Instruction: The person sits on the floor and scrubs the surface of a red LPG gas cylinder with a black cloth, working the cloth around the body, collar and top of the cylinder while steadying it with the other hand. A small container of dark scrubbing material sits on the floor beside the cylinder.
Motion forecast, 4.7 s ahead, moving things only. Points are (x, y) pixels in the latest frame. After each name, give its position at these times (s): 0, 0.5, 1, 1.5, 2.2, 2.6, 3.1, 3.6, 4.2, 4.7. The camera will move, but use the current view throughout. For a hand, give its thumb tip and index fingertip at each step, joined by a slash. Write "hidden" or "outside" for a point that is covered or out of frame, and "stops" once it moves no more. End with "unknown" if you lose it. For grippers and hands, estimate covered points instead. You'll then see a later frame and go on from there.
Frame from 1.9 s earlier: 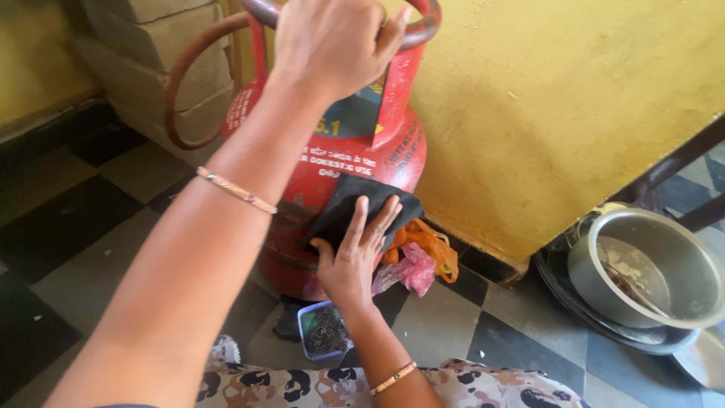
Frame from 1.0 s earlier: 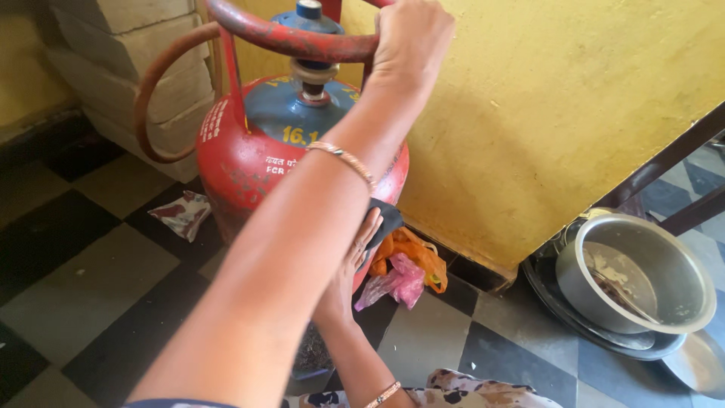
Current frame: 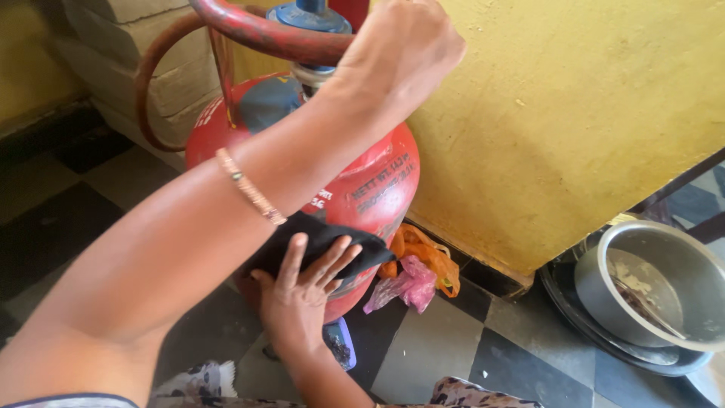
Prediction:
red LPG gas cylinder: (317, 176) (305, 182) (283, 205) (280, 198) (282, 195) (285, 194) (288, 200) (289, 205) (287, 200) (282, 208)
black cloth: (321, 247) (283, 230) (356, 230) (388, 209) (393, 240) (387, 176) (376, 278) (390, 232) (371, 230) (380, 194)
left hand: (413, 52)/(411, 57) (389, 95)/(388, 42) (380, 88)/(380, 46) (309, 253)/(281, 202) (310, 271)/(298, 226) (309, 273)/(296, 229) (309, 273)/(297, 229) (304, 271)/(295, 227) (304, 272)/(296, 229) (259, 268)/(245, 223)
right hand: (253, 276)/(302, 234) (257, 277)/(247, 246) (350, 217)/(371, 219) (379, 162)/(386, 149) (377, 195)/(372, 189) (365, 119)/(369, 106) (376, 232)/(377, 222) (380, 155)/(391, 148) (358, 261)/(363, 204) (399, 162)/(399, 137)

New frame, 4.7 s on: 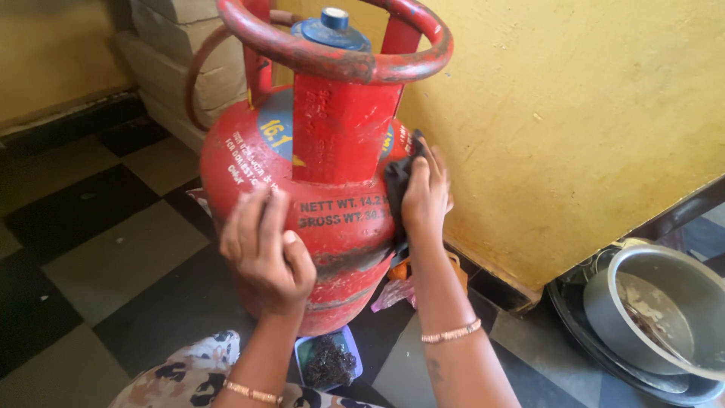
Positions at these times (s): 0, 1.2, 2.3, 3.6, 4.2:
red LPG gas cylinder: (317, 181) (314, 168) (319, 161) (323, 166) (319, 162)
black cloth: (400, 187) (353, 211) (323, 196) (393, 202) (321, 200)
left hand: (292, 231)/(284, 192) (273, 247)/(227, 218) (284, 247)/(237, 222) (259, 240)/(224, 214) (265, 236)/(224, 212)
right hand: (421, 158)/(422, 137) (343, 226)/(356, 180) (281, 216)/(279, 176) (392, 203)/(419, 174) (303, 203)/(319, 172)

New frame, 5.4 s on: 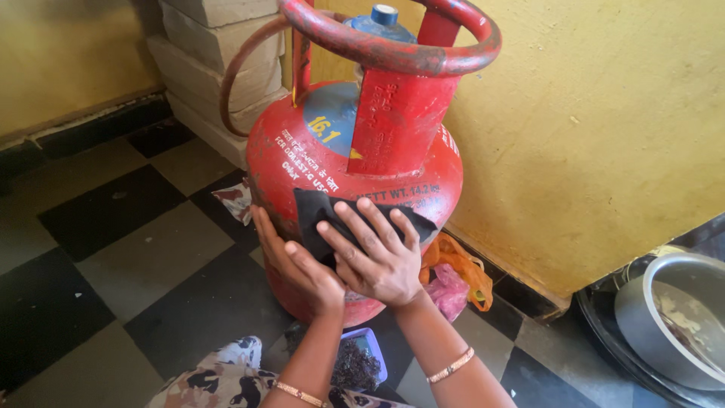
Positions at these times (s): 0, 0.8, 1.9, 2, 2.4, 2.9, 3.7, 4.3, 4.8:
red LPG gas cylinder: (360, 168) (356, 172) (353, 172) (353, 173) (354, 171) (355, 170) (355, 167) (352, 169) (375, 171)
black cloth: (346, 221) (411, 201) (411, 190) (411, 191) (395, 192) (356, 219) (354, 220) (435, 195) (390, 230)
left hand: (286, 242)/(258, 208) (336, 253)/(300, 215) (329, 253)/(298, 217) (330, 253)/(298, 217) (330, 254)/(297, 217) (328, 236)/(295, 215) (338, 247)/(297, 218) (323, 248)/(295, 215) (360, 115)/(364, 117)
right hand: (339, 249)/(326, 226) (428, 218)/(432, 177) (410, 198)/(433, 160) (403, 195)/(432, 159) (381, 187)/(434, 158) (323, 242)/(341, 197) (323, 248)/(327, 206) (435, 214)/(441, 169) (335, 255)/(342, 215)

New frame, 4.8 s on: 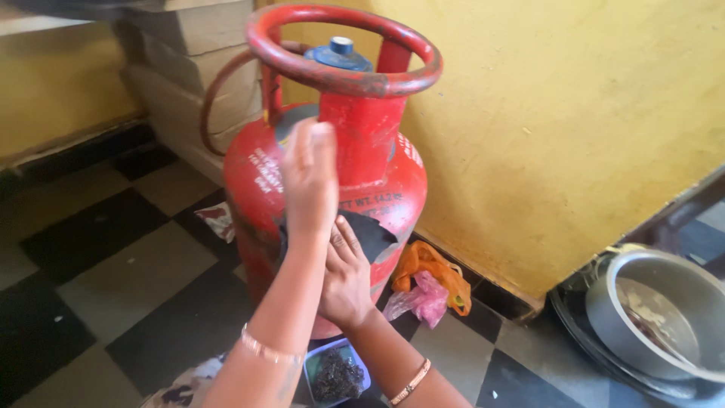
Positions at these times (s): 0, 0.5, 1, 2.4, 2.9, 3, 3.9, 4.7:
red LPG gas cylinder: (338, 181) (322, 183) (311, 188) (317, 181) (314, 184) (314, 183) (322, 190) (324, 186)
black cloth: (357, 235) (384, 204) (331, 94) (369, 174) (326, 147) (321, 170) (361, 234) (435, 190)
left hand: (321, 132)/(326, 133) (318, 138)/(319, 169) (274, 148)/(308, 140) (278, 157)/(338, 138) (235, 168)/(285, 121) (232, 167)/(278, 115) (246, 165)/(279, 119) (298, 147)/(297, 118)
right hand: (306, 260)/(311, 223) (396, 204)/(399, 178) (305, 147)/(323, 81) (375, 196)/(377, 141) (298, 184)/(317, 128) (301, 202)/(309, 153) (337, 254)/(335, 220) (425, 191)/(433, 178)

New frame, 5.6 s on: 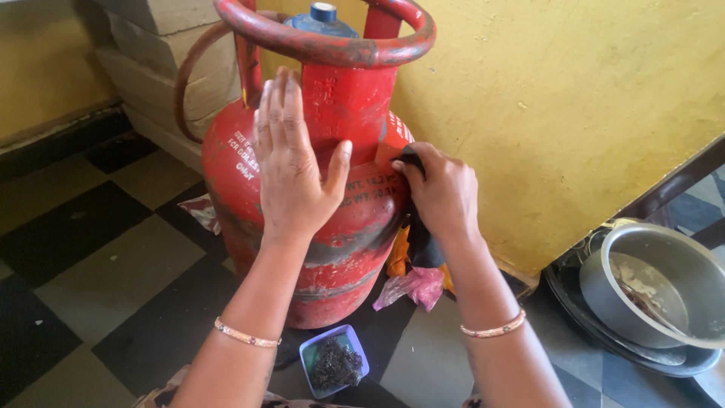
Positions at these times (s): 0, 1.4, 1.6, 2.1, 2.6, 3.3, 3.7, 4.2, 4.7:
black cloth: (417, 210) (407, 225) (402, 222) (408, 212) (411, 190) (407, 190) (391, 179) (390, 184) (395, 172)
left hand: (348, 142)/(290, 78) (347, 147)/(290, 82) (347, 147)/(291, 84) (348, 148)/(292, 84) (345, 149)/(290, 82) (335, 143)/(297, 90) (283, 154)/(259, 118) (287, 222)/(257, 179) (283, 237)/(232, 198)
right hand: (400, 162)/(408, 150) (399, 163)/(403, 166) (401, 159)/(407, 159) (401, 149)/(409, 148) (399, 141)/(414, 139) (420, 175)/(420, 156) (382, 203)/(398, 162) (390, 195)/(380, 172) (393, 172)/(400, 177)

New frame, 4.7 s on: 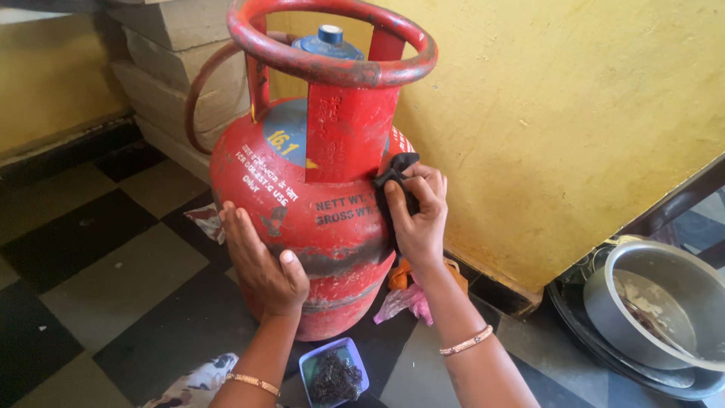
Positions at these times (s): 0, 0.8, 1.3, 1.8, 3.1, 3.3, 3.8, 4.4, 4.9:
red LPG gas cylinder: (317, 181) (315, 183) (320, 182) (320, 179) (324, 168) (325, 162) (316, 158) (303, 165) (299, 168)
black cloth: (397, 187) (416, 203) (397, 219) (385, 247) (352, 224) (339, 219) (320, 213) (403, 213) (406, 222)
left hand: (285, 249)/(237, 210) (285, 250)/(243, 213) (357, 213)/(313, 170) (444, 78)/(422, 80) (397, 61)/(398, 58) (412, 60)/(400, 45) (407, 66)/(376, 45) (362, 65)/(329, 52) (345, 67)/(327, 47)
right hand: (394, 186)/(402, 191) (397, 171)/(399, 160) (386, 187)/(388, 179) (320, 258)/(322, 231) (297, 222)/(293, 200) (296, 236)/(280, 214) (316, 209)/(314, 188) (406, 161)/(418, 155) (403, 171)/(410, 167)

